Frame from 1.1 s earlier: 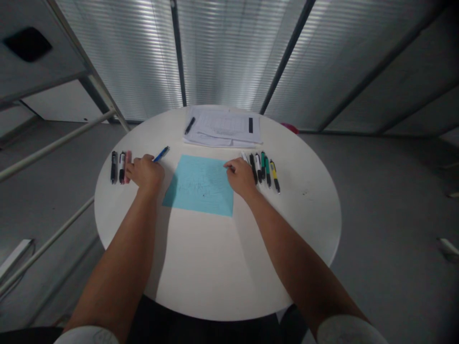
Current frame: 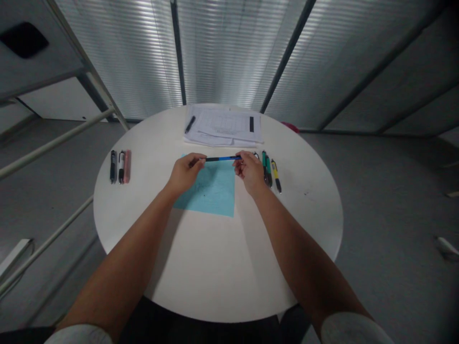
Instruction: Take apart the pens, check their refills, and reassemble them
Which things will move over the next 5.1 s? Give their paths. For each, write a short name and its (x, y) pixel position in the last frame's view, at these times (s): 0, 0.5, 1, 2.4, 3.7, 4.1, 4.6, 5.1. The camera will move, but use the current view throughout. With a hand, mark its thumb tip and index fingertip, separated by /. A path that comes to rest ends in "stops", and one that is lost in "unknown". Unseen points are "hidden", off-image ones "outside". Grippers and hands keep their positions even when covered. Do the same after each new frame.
left hand: (205, 161)/(207, 159) (203, 158)/(203, 157) (201, 158)/(201, 158) (200, 158)/(200, 157) (200, 156)/(200, 158) (201, 158)/(202, 157) (199, 155)/(198, 162) (200, 157)/(199, 161)
right hand: (242, 148)/(237, 156) (242, 148)/(236, 156) (239, 151)/(239, 154) (237, 153)/(236, 156) (235, 155)/(235, 156) (233, 152)/(232, 160) (231, 157)/(232, 154) (230, 158)/(233, 155)

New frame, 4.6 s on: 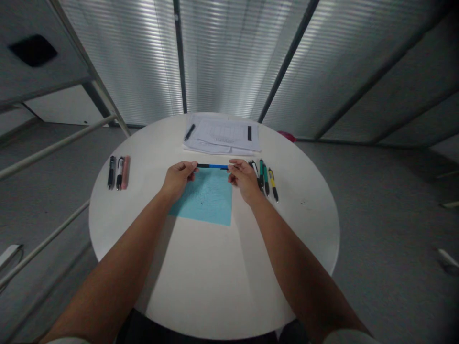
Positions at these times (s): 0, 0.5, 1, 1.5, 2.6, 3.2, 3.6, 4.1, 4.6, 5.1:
blue pen with black grip: (214, 166) (216, 167) (216, 167) (216, 168) (221, 164) (222, 165) (222, 168) (221, 170) (224, 166) (231, 162)
thin pen refill: hidden hidden hidden hidden hidden hidden hidden (203, 169) (203, 165) (195, 160)
small pen tip cone: hidden hidden hidden hidden (194, 164) (193, 176) (192, 175) hidden hidden hidden
left hand: (197, 163)/(196, 170) (198, 164)/(197, 169) (198, 165)/(198, 168) (198, 165)/(198, 167) (196, 161)/(194, 164) (197, 177)/(200, 176) (195, 179)/(200, 173) (203, 171)/(202, 166) (200, 166)/(198, 168) (190, 161)/(186, 163)
right hand: (229, 165)/(230, 163) (228, 167)/(230, 163) (232, 162)/(228, 166) (228, 168)/(229, 163) (231, 166)/(232, 164) (233, 166)/(236, 162) (232, 167)/(236, 162) (231, 169)/(233, 163) (236, 160)/(235, 163) (244, 156)/(243, 162)

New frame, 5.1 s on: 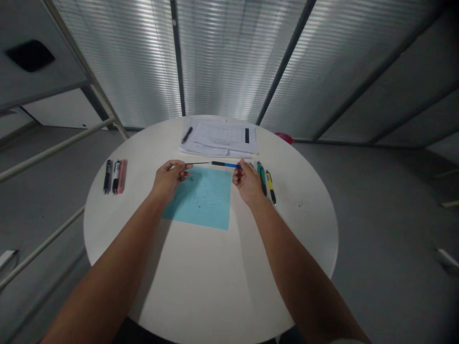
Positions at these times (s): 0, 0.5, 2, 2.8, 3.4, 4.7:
blue pen with black grip: (228, 164) (225, 171) (217, 177) stops
thin pen refill: (192, 163) (191, 165) (204, 172) (211, 168) (205, 179) (204, 184)
left hand: (187, 165)/(183, 166) (187, 167)/(184, 167) (196, 172)/(195, 172) (190, 171)/(191, 170) (188, 171)/(191, 165) (170, 168)/(168, 161)
right hand: (241, 159)/(240, 165) (229, 167)/(234, 167) (220, 178)/(220, 167) (218, 176)/(218, 176) (216, 178)/(216, 178) (223, 178)/(218, 176)

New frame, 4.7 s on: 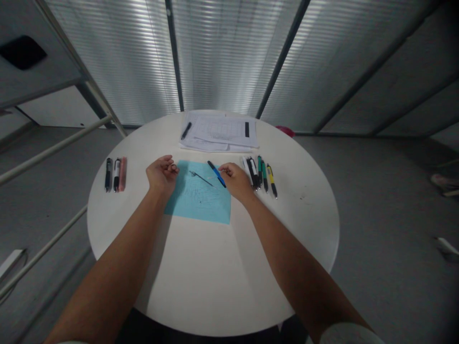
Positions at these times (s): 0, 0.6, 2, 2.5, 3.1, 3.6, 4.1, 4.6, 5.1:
left hand: (169, 165)/(168, 158) (169, 164)/(168, 157) (170, 164)/(169, 158) (186, 167)/(187, 162) (211, 180)/(211, 178) (203, 171)/(204, 170) (202, 168)/(204, 168) (203, 170)/(206, 169) (205, 169)/(208, 164)
right hand: (223, 173)/(218, 171) (218, 176)/(215, 171) (212, 178)/(214, 178) (215, 172)/(216, 173) stops

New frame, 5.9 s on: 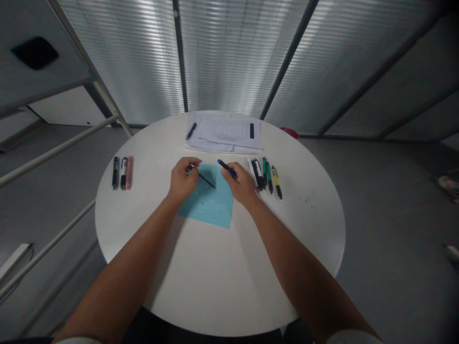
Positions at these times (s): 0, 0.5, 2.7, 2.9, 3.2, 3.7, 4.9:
blue pen with black grip: (228, 169) (218, 184) (213, 188) (214, 188) (213, 189) (216, 185) (213, 173)
left hand: (195, 170)/(201, 162) (184, 167)/(188, 161) unknown
right hand: (223, 170)/(222, 170) (215, 186)/(216, 185) (213, 190)/(218, 188) (214, 189)/(218, 188) (218, 189)/(218, 190) (220, 185)/(221, 186) (214, 177)/(212, 174)

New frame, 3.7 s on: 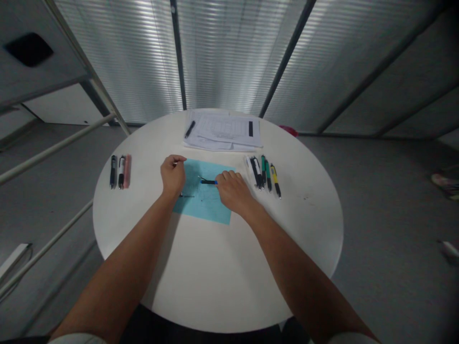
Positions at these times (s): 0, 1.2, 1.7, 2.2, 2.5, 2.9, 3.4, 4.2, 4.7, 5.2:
blue pen with black grip: (214, 183) (211, 171) (217, 169) (216, 169) (224, 164) (226, 165) (217, 168) stops
thin pen refill: (206, 179) hidden (187, 155) (195, 159) (214, 149) (215, 152) hidden hidden hidden (202, 161)
small pen tip cone: (182, 195) (182, 195) (182, 195) (182, 195) (182, 195) (182, 195) (182, 195) (182, 195) (182, 195) (190, 187)
left hand: (181, 163)/(185, 160) (207, 171)/(207, 177) (190, 152)/(191, 157) (200, 159)/(202, 160) (191, 162)/(196, 160) (183, 161)/(187, 158) (200, 164)/(201, 162) (200, 162)/(200, 161) (200, 166)/(202, 162) (194, 194)/(194, 191)
right hand: (219, 183)/(219, 184) (212, 174)/(210, 171) (215, 171)/(211, 162) (215, 171)/(210, 163) (223, 167)/(219, 162) (224, 169)/(218, 163) (217, 171)/(211, 166) stops

